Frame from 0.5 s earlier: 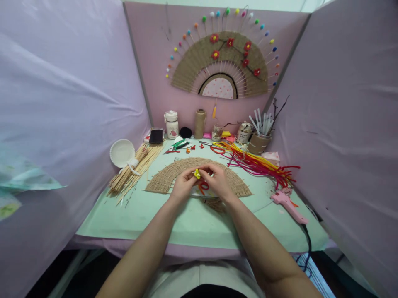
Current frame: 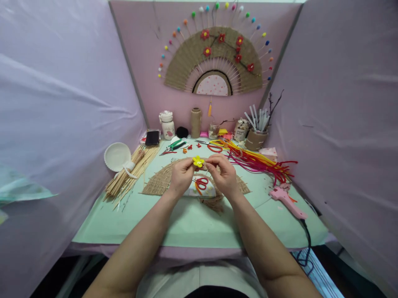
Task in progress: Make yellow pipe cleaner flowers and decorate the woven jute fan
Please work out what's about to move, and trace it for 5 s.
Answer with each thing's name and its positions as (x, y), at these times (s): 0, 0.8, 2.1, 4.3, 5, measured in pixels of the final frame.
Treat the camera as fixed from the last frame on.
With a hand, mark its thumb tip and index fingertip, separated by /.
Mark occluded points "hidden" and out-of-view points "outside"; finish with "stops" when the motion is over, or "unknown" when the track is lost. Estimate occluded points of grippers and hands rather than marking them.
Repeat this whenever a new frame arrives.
right hand: (208, 164)/(206, 163) (207, 163)/(204, 160) (207, 163)/(205, 162) (204, 168)/(202, 171) (206, 167)/(204, 168)

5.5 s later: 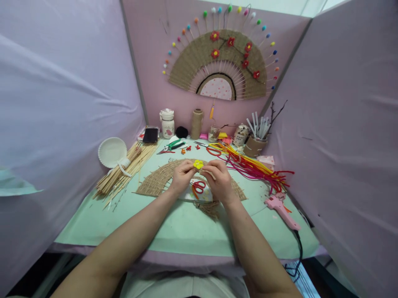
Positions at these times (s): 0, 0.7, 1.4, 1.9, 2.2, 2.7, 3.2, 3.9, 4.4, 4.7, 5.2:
right hand: (204, 172)/(201, 168) (204, 170)/(201, 170) (201, 171)/(199, 170) (203, 170)/(200, 171) (212, 164)/(208, 163) (207, 167)/(205, 164) (203, 170)/(202, 172) (203, 171)/(204, 164) (203, 171)/(199, 170) (203, 171)/(199, 170) (209, 164)/(205, 163)

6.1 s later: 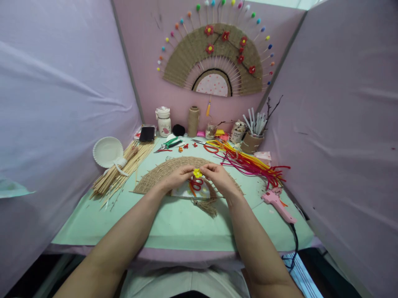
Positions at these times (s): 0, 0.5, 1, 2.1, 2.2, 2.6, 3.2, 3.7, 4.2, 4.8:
yellow pipe cleaner flower: (198, 173) (196, 178) (198, 170) (196, 170) (196, 171) (197, 167) (198, 170) (198, 166) stops
left hand: (197, 173)/(197, 177) (199, 178)/(198, 183) (197, 172)/(198, 174) (195, 172)/(193, 176) (195, 172)/(194, 176) (194, 169)/(197, 171) (194, 172)/(198, 174) (194, 168)/(199, 168) stops
right hand: (201, 169)/(200, 173) (198, 174)/(197, 175) (202, 166)/(202, 173) (200, 170)/(199, 170) (200, 170)/(199, 170) (203, 164)/(200, 164) (201, 166)/(201, 171) (201, 165)/(201, 172) (201, 166)/(202, 171) (202, 166)/(201, 163)

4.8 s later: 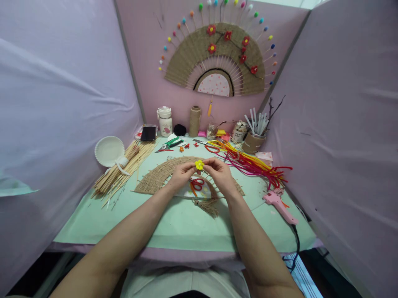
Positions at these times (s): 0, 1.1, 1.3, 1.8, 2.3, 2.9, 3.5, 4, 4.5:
right hand: (203, 166)/(203, 163) (204, 164)/(202, 164) (203, 164)/(200, 169) (202, 165)/(202, 170) (202, 168)/(203, 173) (203, 163)/(202, 166) (200, 166)/(201, 171) (201, 164)/(200, 170) (199, 167)/(198, 173)

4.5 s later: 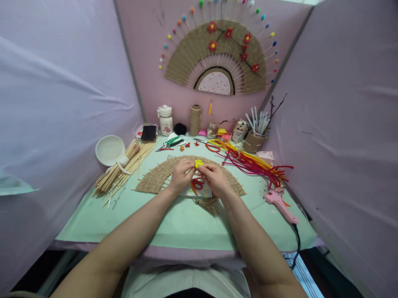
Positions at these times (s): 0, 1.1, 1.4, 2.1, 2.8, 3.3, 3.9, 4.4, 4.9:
left hand: (197, 167)/(200, 169) (199, 169)/(200, 172) (198, 168)/(200, 171) (199, 173)/(200, 175) (194, 164)/(199, 159) (198, 165)/(200, 164) stops
right hand: (200, 166)/(198, 172) (201, 166)/(202, 172) (201, 164)/(201, 172) (202, 165)/(203, 171) (205, 164)/(204, 168) (202, 166)/(201, 169) (203, 165)/(200, 164) (202, 166)/(199, 167) (206, 164)/(202, 160)

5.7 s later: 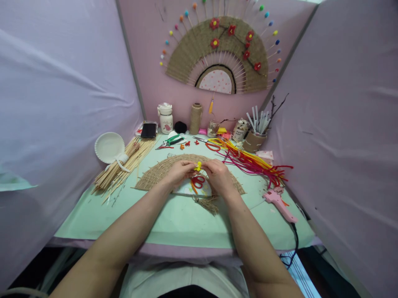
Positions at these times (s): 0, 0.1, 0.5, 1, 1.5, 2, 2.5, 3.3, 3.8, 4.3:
right hand: (203, 166)/(199, 168) (203, 166)/(199, 168) (204, 165)/(199, 163) (203, 167)/(198, 168) (204, 167)/(199, 167) (204, 164)/(201, 164) (203, 164)/(202, 167) (207, 160)/(205, 160) (203, 164)/(200, 159) (205, 164)/(202, 162)

